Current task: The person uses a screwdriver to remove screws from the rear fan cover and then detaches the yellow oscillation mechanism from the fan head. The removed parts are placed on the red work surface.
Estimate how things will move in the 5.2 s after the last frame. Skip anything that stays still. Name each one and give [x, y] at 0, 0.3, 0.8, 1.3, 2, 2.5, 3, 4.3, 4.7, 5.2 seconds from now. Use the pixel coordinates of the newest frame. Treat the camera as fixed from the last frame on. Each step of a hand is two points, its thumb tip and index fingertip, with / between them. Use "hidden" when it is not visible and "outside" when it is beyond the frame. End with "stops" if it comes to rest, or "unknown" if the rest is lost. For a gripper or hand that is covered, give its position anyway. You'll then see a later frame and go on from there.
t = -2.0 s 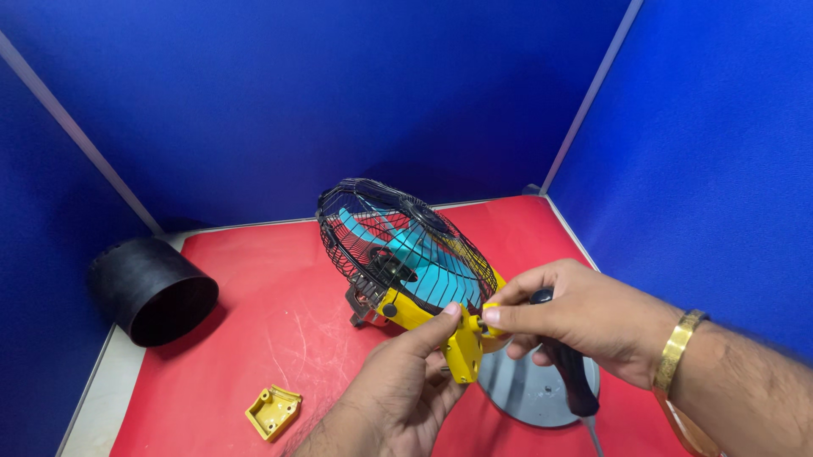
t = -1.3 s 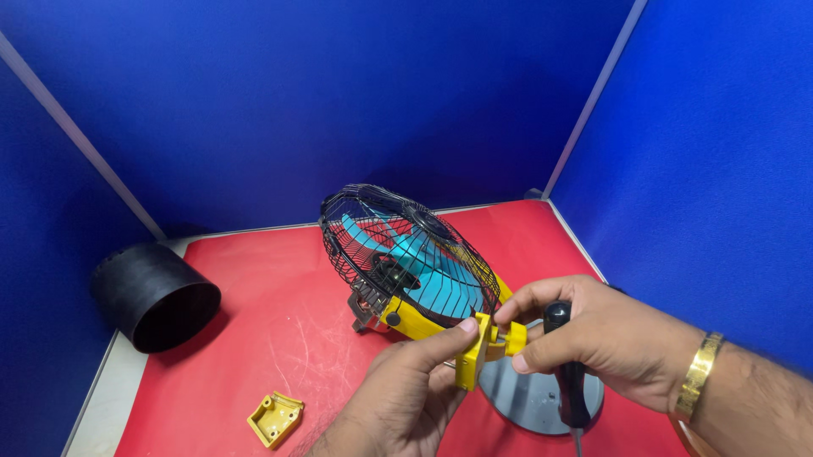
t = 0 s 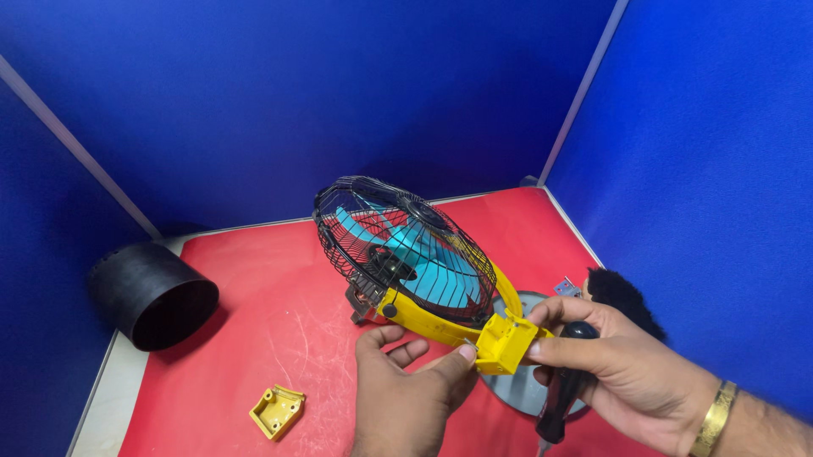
yellow plastic bracket with knob: [506, 344] [502, 364] [529, 372] [589, 335] [502, 377] [406, 302] [391, 296] [389, 320] [398, 330] [415, 353]
black-handled screwdriver: [559, 400] [564, 421] outside [679, 444] [663, 435] [693, 393] [564, 456] [636, 279] [611, 291] [593, 296]
left hand: [461, 346]/[406, 329] [464, 356]/[410, 336] [497, 376]/[476, 369] [542, 367]/[545, 347] [459, 360]/[490, 361] [352, 317]/[400, 289] [320, 315]/[393, 280] [348, 337]/[380, 318] [369, 347]/[392, 343] [387, 359]/[412, 362]
right hand: [535, 347]/[533, 330] [525, 375]/[514, 340] [545, 418]/[530, 360] [614, 352]/[616, 333] [637, 384]/[620, 346] [655, 377]/[664, 329] [550, 445]/[571, 419] [749, 240]/[722, 211] [700, 266]/[691, 239] [688, 272]/[663, 237]

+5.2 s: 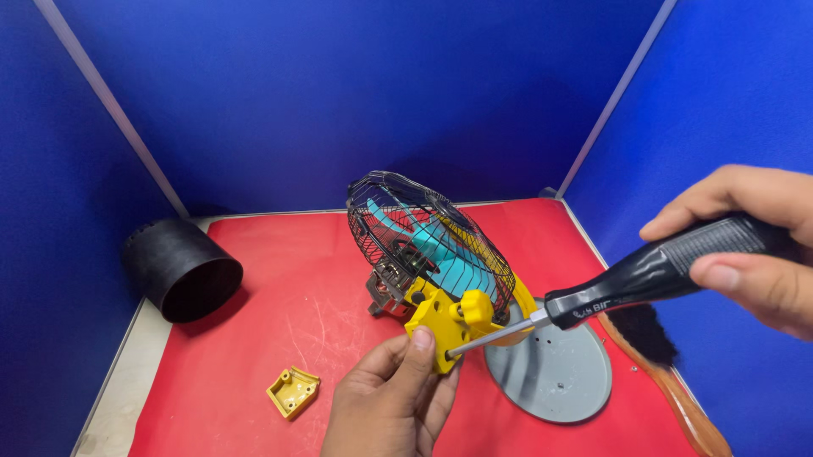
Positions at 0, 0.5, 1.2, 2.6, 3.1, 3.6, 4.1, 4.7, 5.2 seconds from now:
yellow plastic bracket with knob: [442, 326] [429, 314] [420, 333] [400, 355] [394, 371] [401, 360] [413, 366] [401, 360] [421, 329]
black-handled screwdriver: [616, 289] [607, 286] [612, 336] [548, 384] [536, 405] [546, 408] [550, 385] [545, 385] [563, 388]
left hand: [416, 328]/[437, 336] [407, 316]/[427, 324] [405, 332]/[420, 348] [393, 375]/[398, 383] [391, 389]/[396, 396] [397, 378]/[401, 391] [409, 384]/[412, 398] [405, 379]/[408, 395] [420, 354]/[421, 369]
right hand: [712, 269]/[689, 238] [689, 269]/[682, 240] [687, 321]/[676, 299] [623, 391]/[600, 356] [598, 402]/[585, 397] [612, 387]/[586, 400] [614, 395]/[591, 364] [623, 373]/[599, 361] [621, 364]/[610, 395]

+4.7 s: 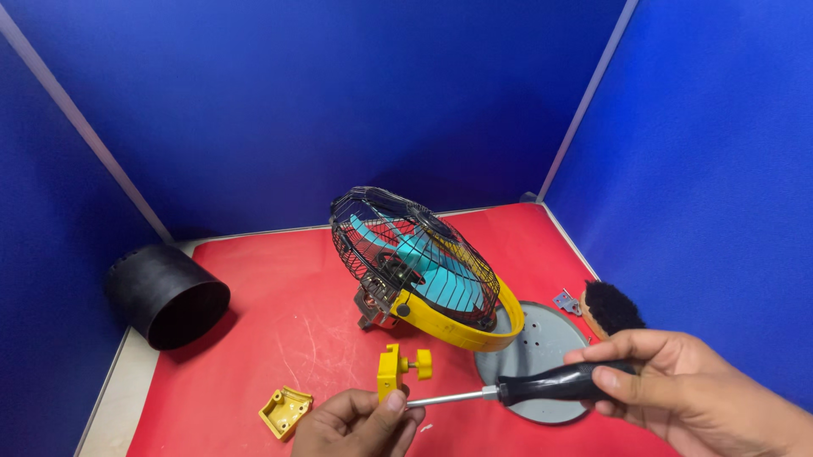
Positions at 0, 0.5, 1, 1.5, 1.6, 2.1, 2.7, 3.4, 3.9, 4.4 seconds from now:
yellow plastic bracket with knob: [393, 371] [409, 340] [410, 354] [392, 349] [390, 350] [384, 348] [369, 340] [352, 307] [413, 288] [425, 284]
black-handled screwdriver: [533, 387] [552, 389] [545, 384] [526, 380] [523, 381] [529, 373] [517, 360] [555, 371] [512, 392] [501, 394]
left hand: [397, 390]/[401, 405] [409, 365]/[411, 379] [406, 368]/[408, 385] [391, 367]/[394, 380] [391, 368]/[393, 381] [382, 367]/[388, 383] [365, 361]/[372, 376] [302, 318]/[342, 317] [372, 326]/[414, 291] [403, 330]/[420, 301]
right hand: [607, 372]/[585, 361] [606, 363]/[598, 393] [585, 400]/[577, 361] [578, 355]/[577, 378] [573, 370]/[577, 375] [581, 395]/[575, 351] [584, 336]/[569, 354] [609, 364]/[621, 315] [435, 335]/[417, 296] [450, 295]/[428, 314]

